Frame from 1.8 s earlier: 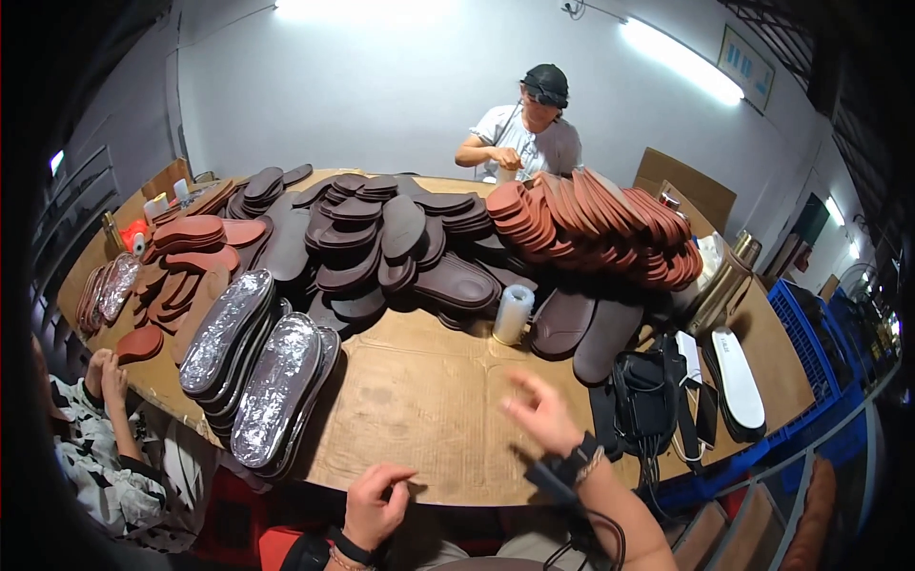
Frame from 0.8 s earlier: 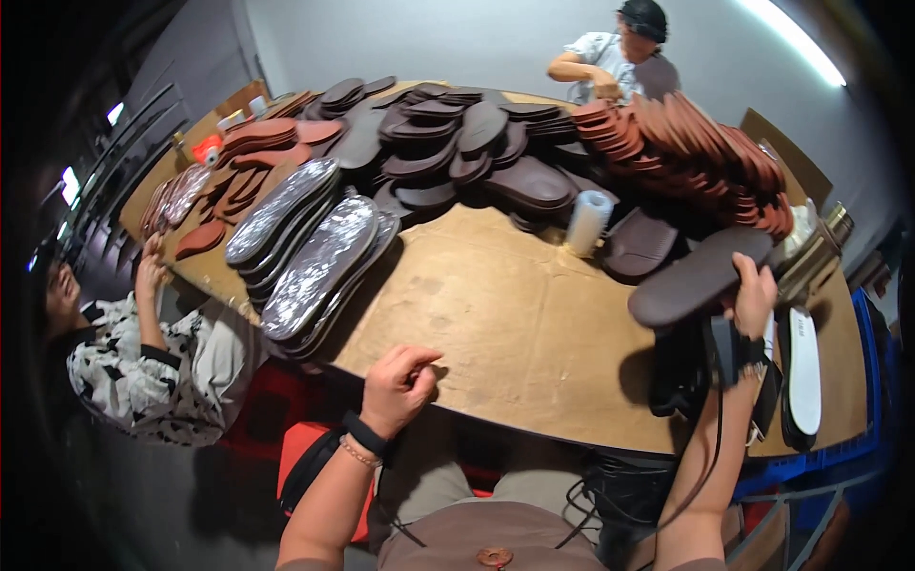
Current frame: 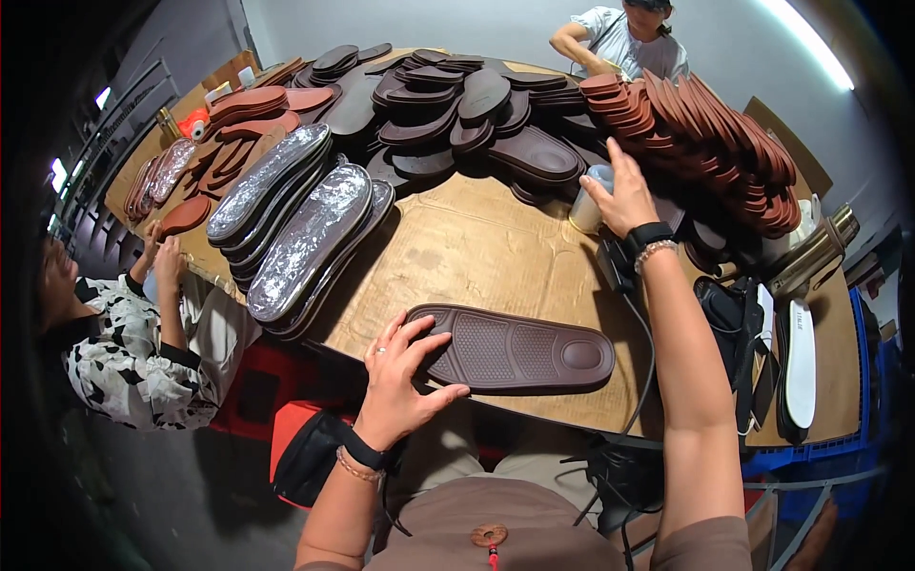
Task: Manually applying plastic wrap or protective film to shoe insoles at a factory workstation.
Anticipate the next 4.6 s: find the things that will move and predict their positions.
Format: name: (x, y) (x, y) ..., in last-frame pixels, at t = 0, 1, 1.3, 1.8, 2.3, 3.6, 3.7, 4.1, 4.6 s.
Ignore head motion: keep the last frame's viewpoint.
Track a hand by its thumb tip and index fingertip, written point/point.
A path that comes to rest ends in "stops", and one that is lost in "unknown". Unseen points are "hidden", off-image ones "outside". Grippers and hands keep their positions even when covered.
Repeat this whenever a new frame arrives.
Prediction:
dark brown shoe insole: (508, 350) (493, 350) (493, 350) (493, 350) (493, 350) (490, 346) (489, 342) (486, 339) (504, 346)
clear film roll with yellow tape edge: (592, 198) (544, 398) (557, 429) (554, 424) (566, 438) (584, 454) (582, 453) (580, 448) (592, 449)
left hand: (462, 394)/(445, 338) (526, 403)/(511, 320) (536, 426)/(517, 340) (514, 415)/(520, 405) (508, 429)/(506, 433) (516, 400)/(549, 362) (521, 399)/(552, 367) (540, 399)/(531, 396) (547, 391)/(535, 391)
right hand: (581, 178)/(606, 138) (603, 351)/(556, 325) (549, 397)/(539, 373) (528, 436)/(548, 382) (555, 444)/(558, 394) (573, 439)/(573, 405) (572, 439)/(573, 404) (569, 444)/(572, 401) (573, 465)/(585, 399)

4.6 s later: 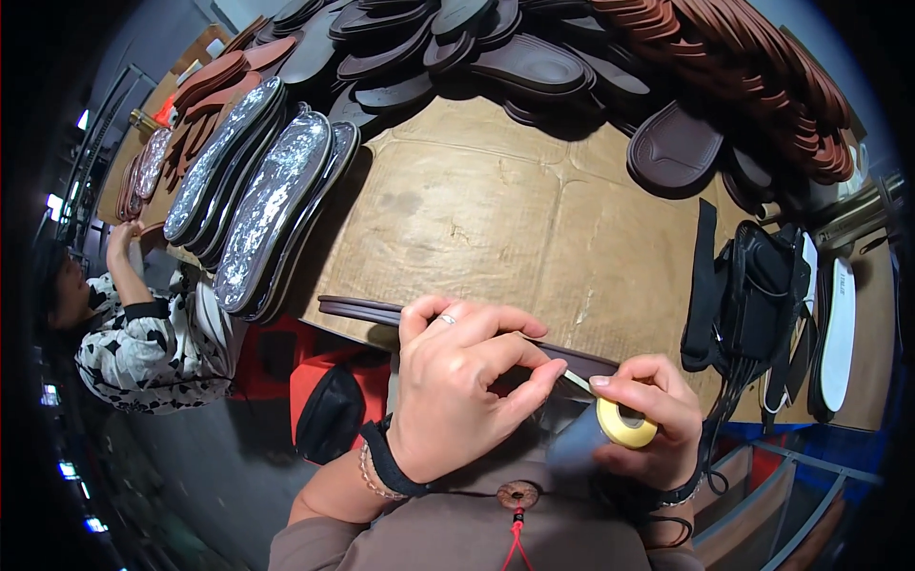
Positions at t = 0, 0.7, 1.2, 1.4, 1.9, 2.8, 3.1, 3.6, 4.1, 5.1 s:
dark brown shoe insole: (479, 331) (486, 331) (488, 333) (489, 330) (491, 331) (498, 336) (491, 331) (468, 327) (450, 332) (437, 321)
clear film roll with yellow tape edge: (603, 433) (616, 420) (615, 417) (614, 419) (615, 419) (614, 419) (615, 416) (634, 398) (629, 386) (636, 383)
left hand: (549, 370)/(533, 372) (545, 373)/(529, 372) (543, 372)/(528, 376) (544, 370)/(530, 373) (545, 370)/(528, 372) (519, 361)/(526, 343) (509, 373)/(558, 359) (475, 368)/(528, 359) (464, 369)/(515, 360) (456, 366)/(516, 346)
right hand: (575, 460)/(594, 383) (574, 450)/(595, 393) (575, 434)/(599, 382) (579, 423)/(603, 376) (580, 421)/(601, 377) (578, 425)/(599, 376) (579, 421)/(601, 371) (602, 392)/(642, 345) (603, 371)/(633, 344) (605, 366)/(645, 337)

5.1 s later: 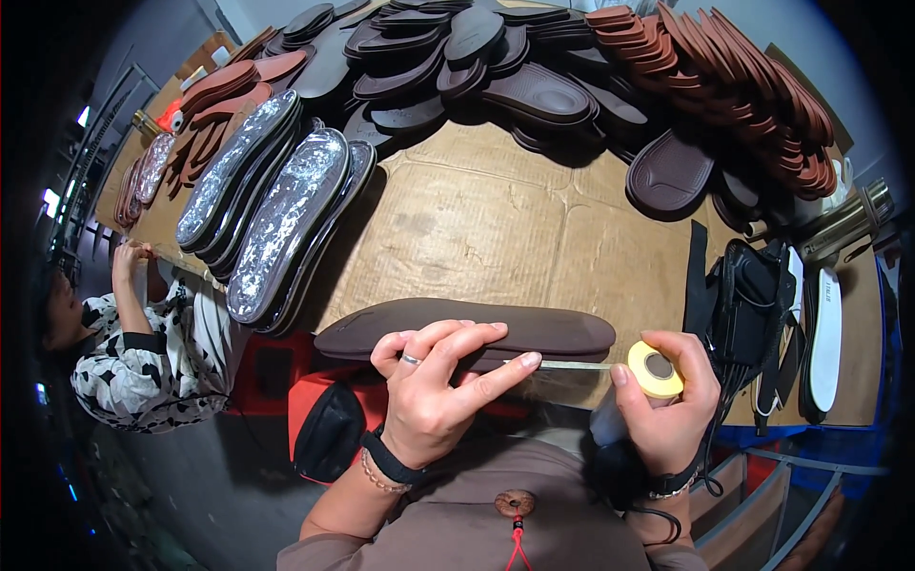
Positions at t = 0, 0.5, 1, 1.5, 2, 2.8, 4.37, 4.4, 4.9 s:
dark brown shoe insole: (466, 331) (480, 333) (463, 324) (472, 332) (477, 327) (496, 316) (448, 327) stops
clear film roll with yellow tape edge: (640, 387) (632, 385) (631, 378) (633, 380) (642, 375) (653, 363) (658, 384) (662, 384) (635, 360)
left hand: (473, 376)/(533, 356) (484, 375)/(528, 364) (476, 368)/(522, 362) (481, 368)/(527, 359) (486, 364)/(529, 348) (489, 357)/(523, 350) (539, 393)/(572, 279) (539, 393)/(571, 279) (531, 406)/(571, 286)
right hand: (612, 372)/(647, 345) (609, 367)/(634, 343) (599, 363)/(624, 333) (605, 365)/(634, 336) (614, 362)/(641, 324) (624, 354)/(635, 300) (609, 389)/(665, 323) (611, 388)/(667, 326) (601, 349)/(634, 312)

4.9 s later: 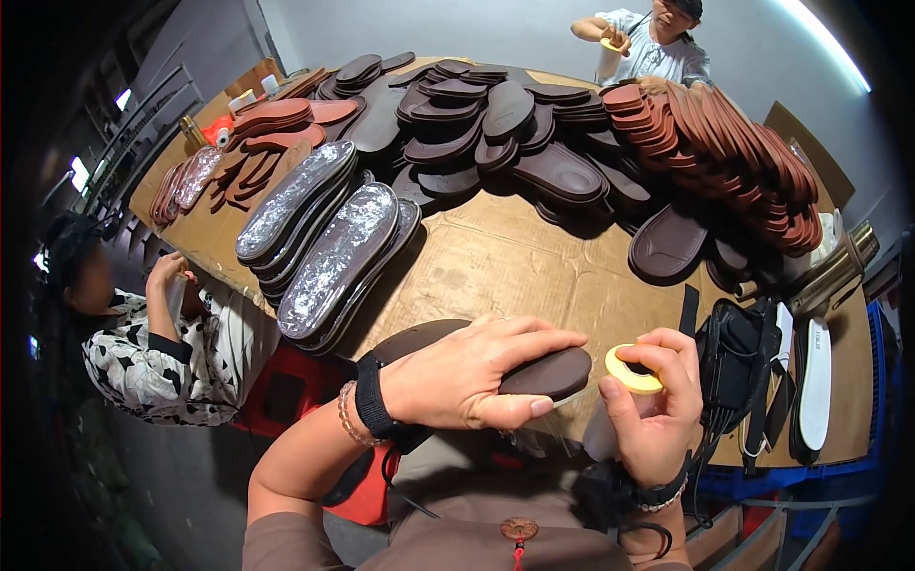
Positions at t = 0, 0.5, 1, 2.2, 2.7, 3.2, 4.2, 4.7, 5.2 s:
dark brown shoe insole: (479, 360) (511, 360) (458, 378) (491, 384) (486, 367) (483, 375) (494, 370) (487, 368) (485, 365)
clear film roll with yellow tape edge: (625, 393) (625, 394) (561, 414) (579, 394) (544, 409) (550, 403) (531, 422) (527, 420) (515, 425)
left hand: (541, 422)/(576, 334) (524, 451)/(584, 333) (487, 480)/(501, 361) (492, 498)/(531, 398) (502, 469)/(507, 377) (488, 472)/(499, 385) (493, 477)/(489, 395) outside (460, 484)/(456, 390)
right hand: (598, 384)/(624, 355) (586, 391)/(624, 337) (523, 456)/(548, 341) (540, 422)/(561, 333) (510, 437)/(525, 357) (519, 432)/(548, 356) (509, 437)/(498, 385) (505, 437)/(495, 390) (496, 442)/(483, 390)

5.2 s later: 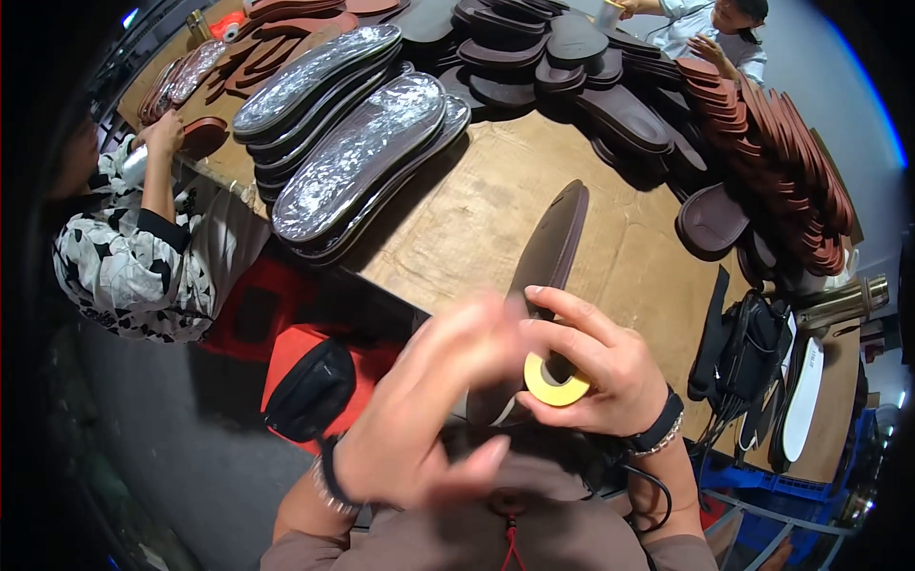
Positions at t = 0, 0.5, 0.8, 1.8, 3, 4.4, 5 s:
clear film roll with yellow tape edge: (558, 377) (563, 369) (595, 343) (574, 340) (603, 300) (604, 292) (620, 241)
left hand: (493, 447)/(516, 327) (513, 408)/(529, 287) (521, 412)/(527, 289) (517, 375)/(523, 273) (524, 377)/(523, 276) (539, 322)/(538, 229) (543, 329)/(538, 231)
right hand: (528, 394)/(529, 330) (542, 401)/(542, 304) (557, 361)/(592, 292) (561, 366)/(576, 280) (571, 314)/(603, 257) (578, 335)/(587, 242) (587, 270)/(614, 190)

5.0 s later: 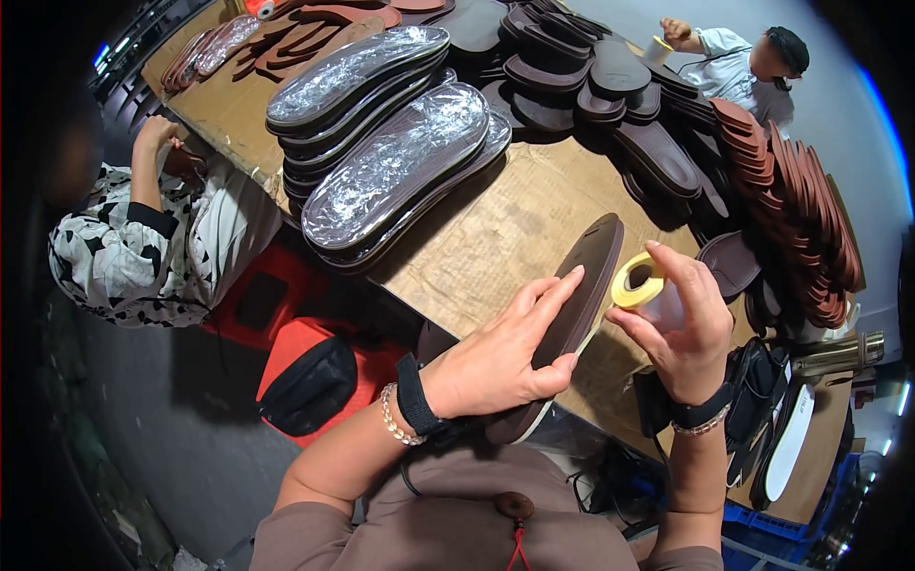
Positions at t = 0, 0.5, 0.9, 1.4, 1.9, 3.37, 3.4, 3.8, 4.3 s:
dark brown shoe insole: (566, 328) (563, 329) (564, 328) (557, 331) (559, 333) (554, 337) (553, 337) (556, 361) (555, 362)
clear film roll with yellow tape edge: (650, 293) (641, 293) (641, 292) (636, 291) (655, 288) (642, 270) (642, 270) (665, 278) hidden
left hand: (566, 366)/(571, 269) (563, 368)/(569, 270) (566, 365)/(572, 263) (573, 326)/(608, 239) (581, 317)/(610, 246) (584, 300)/(613, 217) (582, 301)/(611, 220) (584, 340)/(611, 248) (586, 344)/(612, 247)
right hand: (614, 314)/(653, 244) (609, 311)/(647, 245) (609, 308)/(647, 246) (601, 312)/(643, 244) (625, 316)/(655, 245) (625, 285)/(654, 228) (631, 287)/(654, 230) (631, 297)/(671, 238) unknown

